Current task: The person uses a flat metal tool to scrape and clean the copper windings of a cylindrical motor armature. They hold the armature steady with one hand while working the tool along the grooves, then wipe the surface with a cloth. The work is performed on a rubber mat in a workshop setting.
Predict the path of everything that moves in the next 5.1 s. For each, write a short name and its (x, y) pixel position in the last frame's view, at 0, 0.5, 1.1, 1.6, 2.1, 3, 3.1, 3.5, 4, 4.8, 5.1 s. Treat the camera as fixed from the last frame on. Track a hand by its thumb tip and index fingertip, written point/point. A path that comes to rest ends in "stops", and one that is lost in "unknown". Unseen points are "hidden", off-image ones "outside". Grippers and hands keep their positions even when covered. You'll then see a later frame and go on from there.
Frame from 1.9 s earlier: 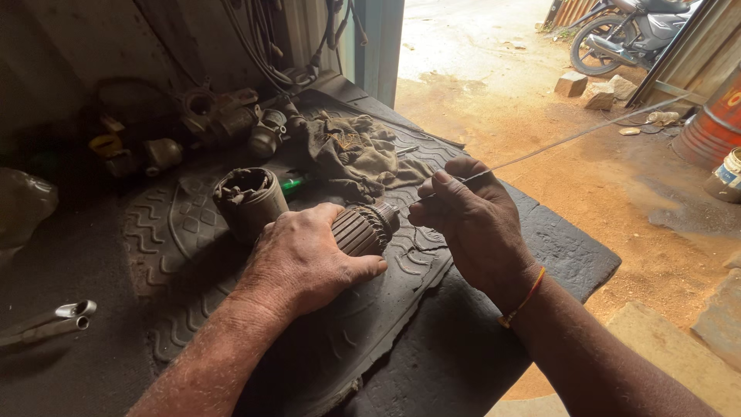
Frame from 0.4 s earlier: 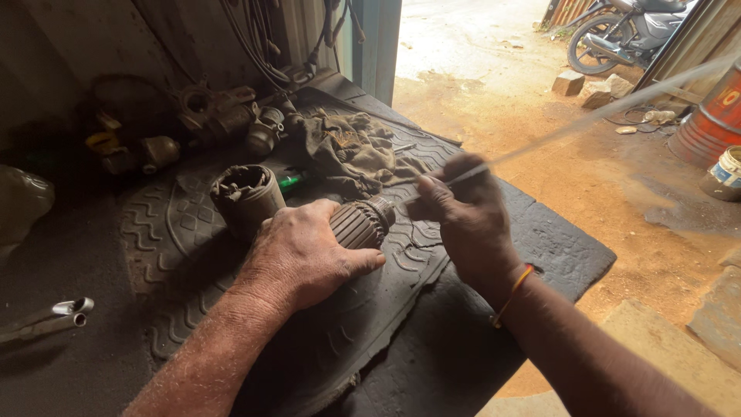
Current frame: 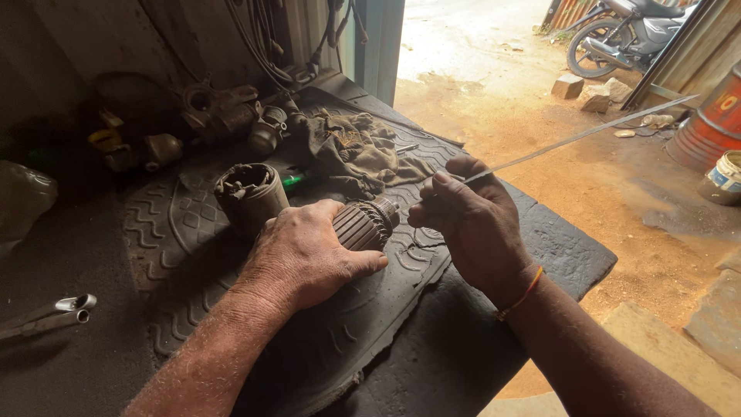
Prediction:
flat metal hacksaw blade: (550, 147) (541, 151) (533, 151) (494, 149) (513, 164) (498, 158) (498, 159) (493, 159) (498, 153) (488, 152) (505, 161)
left hand: (379, 264)/(338, 229) (382, 264)/(341, 232) (382, 263)/(341, 227) (379, 265)/(341, 227) (381, 264)/(341, 237) (384, 269)/(341, 231) (382, 270)/(341, 236) (382, 272)/(346, 223) (380, 273)/(346, 217) (379, 270)/(341, 232) (383, 270)/(348, 212)
right hand: (446, 177)/(444, 168) (444, 172)/(442, 167) (441, 173)/(436, 170) (429, 174)/(420, 172) (462, 163)/(456, 164) (441, 167)/(431, 168) (440, 168)/(431, 169) (440, 166)/(432, 166) (441, 167)/(430, 165) (429, 173)/(423, 177) (458, 160)/(450, 167)

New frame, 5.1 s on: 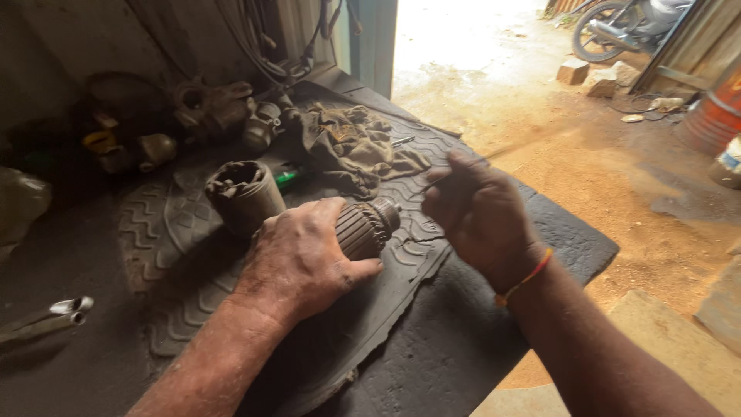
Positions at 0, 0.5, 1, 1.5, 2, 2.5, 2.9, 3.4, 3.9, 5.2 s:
cylindrical motor armature: (358, 231) (360, 230) (360, 230) (366, 234) (369, 237) (370, 237) (371, 238) (361, 231) (341, 217) (355, 227)
flat metal hacksaw blade: (504, 151) (512, 149) (519, 149) (539, 139) (532, 131) (547, 125) (552, 127) (540, 130) (535, 139) (496, 153)
left hand: (380, 265)/(345, 207) (382, 266)/(345, 207) (377, 269)/(342, 220) (379, 269)/(344, 224) (377, 273)/(344, 205) (379, 272)/(345, 201) (380, 277)/(349, 202) (382, 264)/(345, 207) (368, 240)/(326, 217) (378, 264)/(335, 229)
right hand: (456, 151)/(447, 158) (450, 163)/(447, 157) (439, 179)/(438, 164) (446, 169)/(447, 154) (440, 178)/(441, 162) (444, 173)/(445, 161) (442, 169)/(446, 153) (432, 169)/(436, 159) (439, 167)/(440, 156) (434, 170)/(430, 159)

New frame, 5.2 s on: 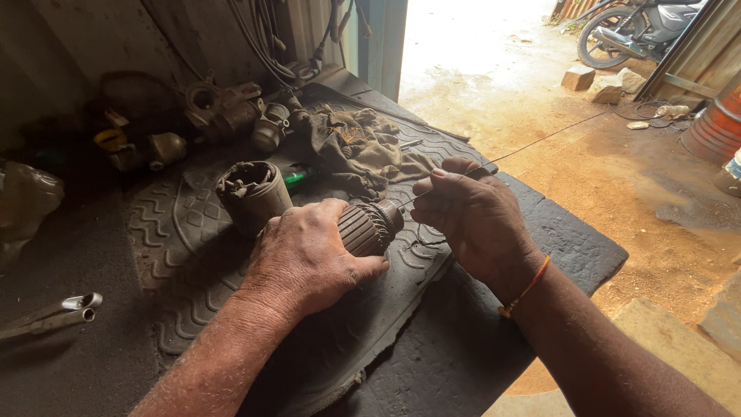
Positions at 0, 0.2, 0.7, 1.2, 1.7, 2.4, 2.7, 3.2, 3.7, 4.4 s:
flat metal hacksaw blade: (504, 158) (505, 155) (492, 154) (502, 155) (528, 160) (506, 157) (507, 144) (506, 144) (519, 162) (530, 153)
right hand: (441, 174)/(436, 162) (441, 174)/(436, 164) (430, 180)/(430, 170) (430, 182)/(432, 171) (457, 168)/(458, 155) (440, 171)/(441, 164) (435, 171)/(435, 170) (433, 169)/(425, 174) (448, 175)/(455, 164) (441, 182)/(448, 170)

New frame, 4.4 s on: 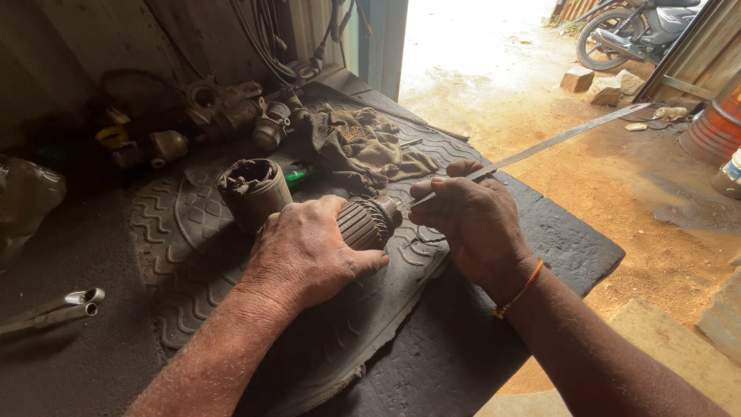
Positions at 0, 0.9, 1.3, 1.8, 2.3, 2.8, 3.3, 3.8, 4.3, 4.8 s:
flat metal hacksaw blade: (528, 152) (525, 149) (521, 151) (511, 155) (533, 164) (501, 153) (501, 158) (530, 153) stops
left hand: (382, 264)/(339, 231) (381, 262)/(343, 225) (378, 258)/(342, 229) (379, 260)/(345, 219) (380, 258)/(343, 226) (379, 263)/(340, 227) (382, 259)/(337, 216) (380, 261)/(336, 225) (389, 257)/(346, 224) (386, 258)/(343, 234)
right hand: (441, 181)/(447, 169) (433, 181)/(436, 172) (431, 180)/(432, 175) (429, 181)/(428, 177) (456, 164)/(454, 163) (431, 178)/(432, 176) (438, 182)/(443, 171) (445, 180)/(448, 167) (445, 177)/(452, 159) (440, 185)/(446, 168)

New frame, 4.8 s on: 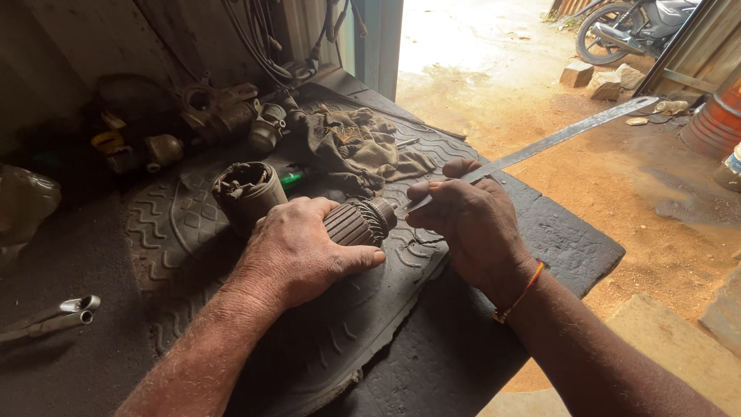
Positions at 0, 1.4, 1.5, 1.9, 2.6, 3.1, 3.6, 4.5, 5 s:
flat metal hacksaw blade: (529, 151) (509, 159) (509, 160) (501, 166) (586, 166) (466, 284) (506, 180) (520, 184) (523, 182)
left hand: (384, 260)/(340, 235) (377, 259)/(338, 234) (382, 256)/(346, 230) (379, 256)/(338, 233) (383, 253)/(347, 232) (380, 252)/(341, 223) (382, 245)/(343, 227) (371, 266)/(331, 229) (364, 270)/(330, 235)
right hand: (438, 185)/(444, 167) (428, 184)/(432, 177) (427, 185)/(429, 180) (427, 181)/(420, 179) (452, 166)/(442, 158) (489, 204)/(451, 167) (445, 179)/(440, 173) (423, 206)/(420, 204) (420, 203)/(415, 198)

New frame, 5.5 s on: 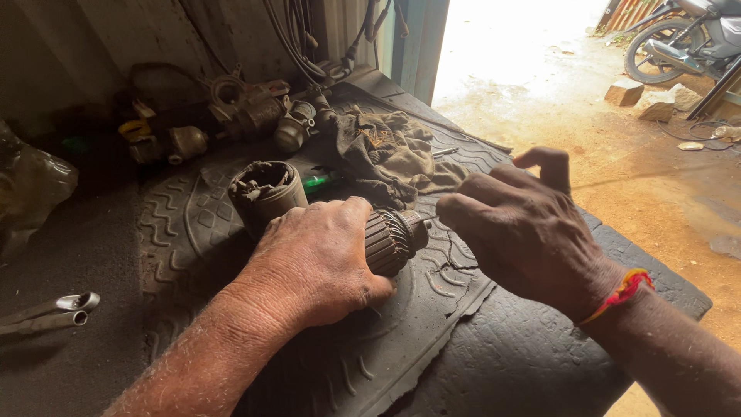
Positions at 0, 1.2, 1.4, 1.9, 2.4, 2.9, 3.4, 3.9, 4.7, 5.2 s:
flat metal hacksaw blade: (573, 189) (566, 173) (566, 174) (575, 174) (570, 175) (560, 175) (572, 172) (565, 175) stops
left hand: (380, 291)/(351, 248) (380, 290)/(352, 250) (381, 290)/(351, 248) (384, 291)/(356, 250) (389, 290)/(359, 245) (397, 295)/(363, 241) (393, 299)/(362, 240) (394, 300)/(366, 236) (406, 287)/(353, 205) (409, 281)/(357, 206)
right hand: (458, 215)/(446, 211) (441, 219)/(447, 211) (439, 222)/(445, 213) (444, 215)/(455, 215) (441, 221)/(448, 216) (434, 227)/(440, 220) (442, 222)/(450, 214) (437, 224)/(439, 215) (437, 216)/(447, 209) (434, 213)/(440, 204)

